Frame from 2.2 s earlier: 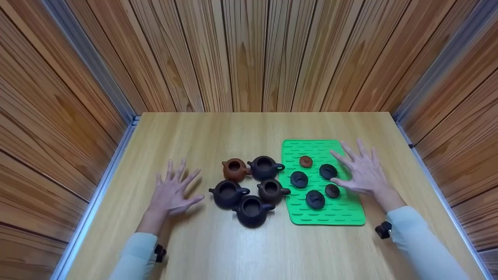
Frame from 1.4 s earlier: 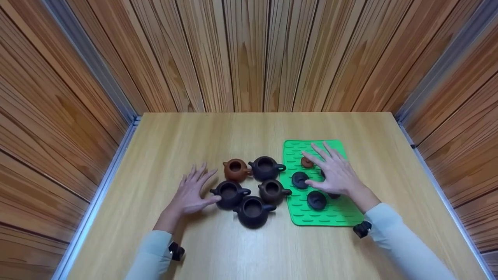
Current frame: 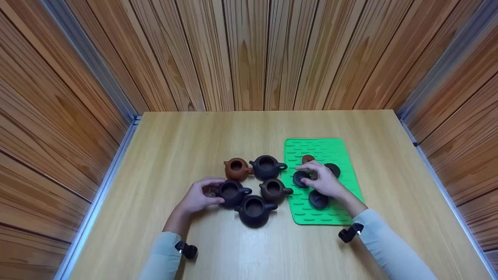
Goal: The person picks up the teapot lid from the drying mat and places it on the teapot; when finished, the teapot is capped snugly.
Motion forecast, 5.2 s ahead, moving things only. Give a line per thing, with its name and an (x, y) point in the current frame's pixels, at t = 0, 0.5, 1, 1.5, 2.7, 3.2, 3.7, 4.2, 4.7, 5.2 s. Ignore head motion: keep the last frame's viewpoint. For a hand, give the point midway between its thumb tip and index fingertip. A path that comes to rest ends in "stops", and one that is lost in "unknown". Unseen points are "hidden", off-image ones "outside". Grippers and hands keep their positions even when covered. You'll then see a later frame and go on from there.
dark round teapot lid: (301, 179) (301, 179) (301, 179) (299, 177) (273, 171) (257, 172) (240, 176) (230, 181) (229, 187) (229, 189)
right hand: (302, 175) (303, 178) (302, 178) (301, 176) (275, 169) (259, 172) (243, 175) (233, 179) (233, 184) (232, 188)

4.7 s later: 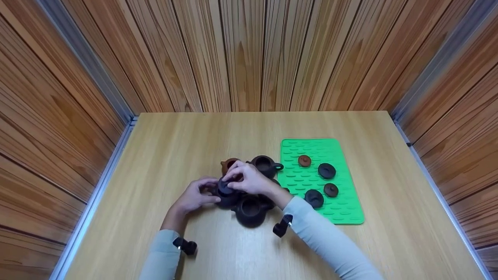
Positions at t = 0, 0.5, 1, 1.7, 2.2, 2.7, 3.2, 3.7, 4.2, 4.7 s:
left hand: (224, 190) (224, 190) (225, 190) (225, 189) (218, 173) (226, 166) (232, 166) stops
right hand: (230, 184) (228, 188) (230, 190) (233, 190) (235, 191) (236, 196) (237, 201) (238, 201) (243, 195) (258, 184)

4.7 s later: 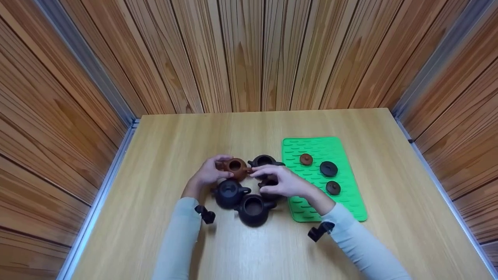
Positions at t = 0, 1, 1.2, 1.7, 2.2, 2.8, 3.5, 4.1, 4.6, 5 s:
small reddish-brown teapot lid: (306, 159) (306, 159) (306, 159) (306, 159) (306, 159) (306, 159) (306, 158) (297, 156) (282, 153) (270, 152)
right hand: (260, 183) (301, 159) (306, 156) (307, 157) (307, 159) (307, 159) (308, 157) (299, 155) (285, 153) (273, 153)

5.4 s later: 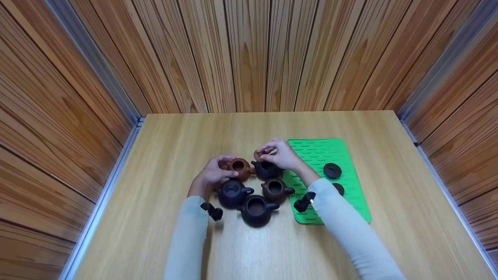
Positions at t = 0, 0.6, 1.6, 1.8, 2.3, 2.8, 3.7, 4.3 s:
small reddish-brown teapot lid: (260, 155) (247, 157) (238, 162) stops
right hand: (263, 155) (249, 157) (241, 161) (242, 162) (241, 164) (242, 166) (243, 164) (250, 163)

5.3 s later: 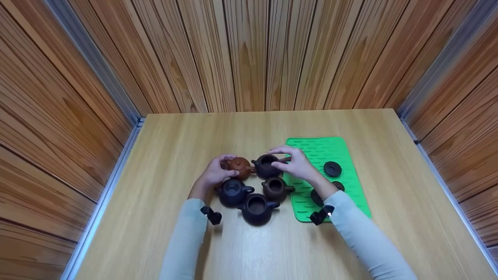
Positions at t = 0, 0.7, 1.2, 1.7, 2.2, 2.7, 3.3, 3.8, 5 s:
dark round teapot lid: (332, 169) (332, 169) (332, 169) (332, 169) (332, 169) (332, 169) (332, 169) (331, 168) (299, 158)
left hand: (241, 165) (244, 157) (258, 150) (269, 156) (271, 162) stops
right hand: (274, 159) (296, 162) (309, 162) (322, 162) (330, 163) (334, 166) (336, 167) (334, 166) (301, 157)

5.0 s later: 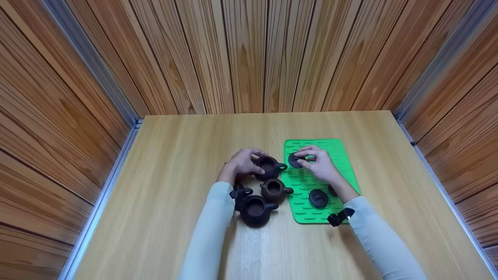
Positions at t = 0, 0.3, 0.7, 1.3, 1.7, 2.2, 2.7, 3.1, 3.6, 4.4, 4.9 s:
dark round teapot lid: (297, 160) (288, 158) (279, 158) (269, 160) (268, 162) stops
left hand: (270, 165) (270, 165) (270, 164) (269, 164) (268, 164) (268, 164) (268, 164) (267, 163) (259, 160) (269, 182) (274, 185)
right hand: (299, 158) (290, 157) (281, 156) (273, 158) (271, 160) stops

